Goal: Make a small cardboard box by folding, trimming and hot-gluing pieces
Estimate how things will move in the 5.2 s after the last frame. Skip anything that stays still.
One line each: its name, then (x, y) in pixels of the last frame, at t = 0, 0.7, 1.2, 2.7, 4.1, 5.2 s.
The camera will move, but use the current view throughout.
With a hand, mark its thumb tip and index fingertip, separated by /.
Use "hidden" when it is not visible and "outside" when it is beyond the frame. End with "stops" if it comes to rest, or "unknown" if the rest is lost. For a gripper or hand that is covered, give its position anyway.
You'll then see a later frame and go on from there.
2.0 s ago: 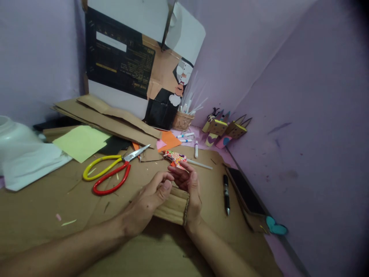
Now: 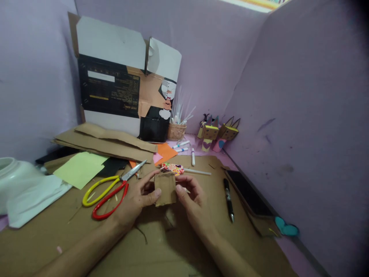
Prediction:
small brown cardboard box: (165, 189) (156, 207) (153, 210) (152, 199) (160, 213) (162, 190)
right hand: (177, 185)/(176, 180) (174, 202)/(168, 187) (170, 209)/(166, 191) (168, 218)/(169, 193) (170, 218)/(164, 196) (169, 199)/(170, 180)

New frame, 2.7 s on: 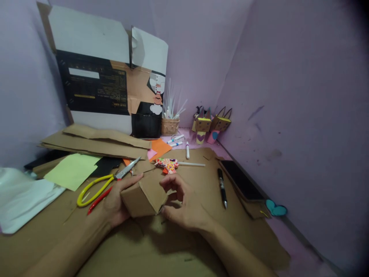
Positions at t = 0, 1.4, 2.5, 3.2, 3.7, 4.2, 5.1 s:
small brown cardboard box: (145, 195) (153, 207) (154, 185) (156, 193) (155, 192) (154, 192) (155, 199)
left hand: (145, 175)/(153, 178) (151, 189)/(155, 196) (152, 182)/(150, 178) (159, 206)/(156, 177) (164, 207)/(158, 177) unknown
right hand: (161, 211)/(161, 187) (161, 210)/(156, 190) (161, 193)/(163, 174) (167, 198)/(161, 190) (169, 204)/(157, 201) (168, 207)/(155, 196) (159, 222)/(156, 182)

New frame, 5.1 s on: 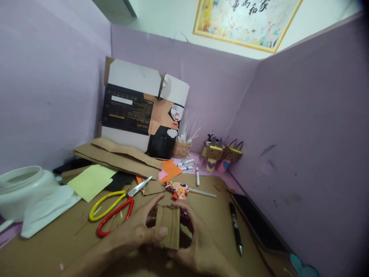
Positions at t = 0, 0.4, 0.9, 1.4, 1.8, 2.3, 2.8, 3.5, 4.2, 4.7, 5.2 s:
small brown cardboard box: (168, 226) (167, 230) (169, 233) (168, 231) (166, 229) (167, 218) (169, 216) (165, 218) (166, 229) (159, 224) (160, 217)
left hand: (166, 231)/(165, 194) (171, 239)/(179, 211) (173, 241)/(180, 214) (172, 240)/(175, 206) (169, 235)/(171, 198) (171, 239)/(168, 192) (170, 237)/(171, 194) (166, 234)/(165, 193) (154, 241)/(175, 205) (152, 226)/(162, 194) (158, 203)/(164, 195)
right hand: (169, 255)/(172, 207) (168, 259)/(171, 212) (169, 262)/(174, 214) (170, 255)/(172, 209) (171, 260)/(174, 212) (172, 242)/(172, 217) (167, 239)/(175, 197) (183, 225)/(177, 205) (184, 234)/(171, 233) (188, 211)/(183, 210) (176, 249)/(183, 191)

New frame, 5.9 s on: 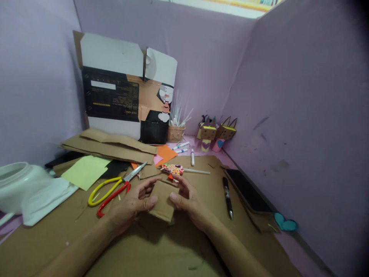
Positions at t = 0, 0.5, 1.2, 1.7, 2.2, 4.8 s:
small brown cardboard box: (163, 202) (165, 200) (167, 198) (166, 192) (176, 189) (167, 196)
scissors with red and yellow handles: (118, 187) (118, 187) (118, 187) (118, 187) (119, 187) (130, 200)
left hand: (159, 197)/(162, 178) (158, 193)/(162, 180) (158, 189)/(162, 184) (160, 189)/(161, 182) (121, 190)/(124, 180) (155, 200)/(153, 181)
right hand: (171, 195)/(169, 176) (172, 192)/(171, 179) (171, 199)/(168, 182) (170, 198)/(170, 177) (181, 188)/(178, 173) (170, 206)/(177, 188)

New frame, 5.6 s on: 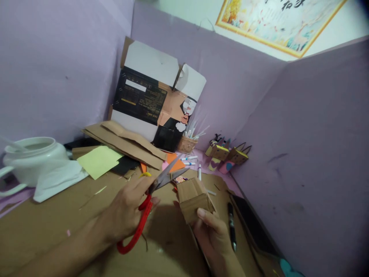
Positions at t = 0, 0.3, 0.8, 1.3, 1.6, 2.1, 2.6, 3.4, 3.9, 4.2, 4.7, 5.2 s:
small brown cardboard box: (194, 200) (202, 196) (197, 199) (197, 199) (201, 198) (198, 200) (197, 200) (196, 200) (192, 195) (188, 200) (189, 199) (179, 221)
scissors with red and yellow handles: (147, 199) (154, 212) (154, 213) (155, 210) (155, 208) (155, 211) (154, 213) (154, 216) (155, 216) (155, 216) (127, 187) (123, 180)
left hand: (157, 196)/(161, 186) (150, 212)/(171, 190) (146, 211)/(169, 192) (149, 206)/(167, 190) (149, 205)/(167, 187) (150, 208)/(167, 192) (150, 210)/(165, 195) (146, 216)/(164, 208) unknown
right hand: (200, 209)/(194, 181) (204, 207)/(203, 180) (199, 212)/(203, 181) (199, 209)/(203, 182) (202, 207)/(209, 182) (197, 211)/(202, 184) (194, 211)/(201, 185) (195, 208)/(204, 184) (201, 200)/(197, 180) (194, 198)/(190, 190) (201, 196)/(188, 192) (186, 197)/(169, 207)

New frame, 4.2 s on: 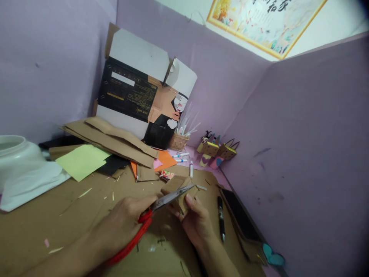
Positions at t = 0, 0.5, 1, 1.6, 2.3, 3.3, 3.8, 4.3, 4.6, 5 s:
small brown cardboard box: (179, 197) (180, 197) (170, 219) (153, 201) (155, 192) (168, 206) (168, 203) (169, 210) (170, 211) (164, 195)
scissors with red and yellow handles: (145, 216) (115, 188) (110, 181) stops
left hand: (148, 213)/(159, 217) (121, 181)/(123, 178) (152, 200)/(153, 178) (153, 206)/(150, 173) (149, 187)/(156, 181) (164, 208)/(163, 187) (164, 219)/(163, 178) (161, 229)/(165, 185) (161, 228)/(166, 187) (163, 216)/(150, 180)
right hand: (185, 195)/(181, 187) (192, 193)/(179, 190) (177, 195)/(160, 206) (187, 192)/(173, 191) (179, 209)/(177, 194) (166, 210)/(177, 185) (168, 221)/(176, 185) (163, 233)/(178, 189) (164, 234)/(176, 190) (157, 249)/(172, 184)

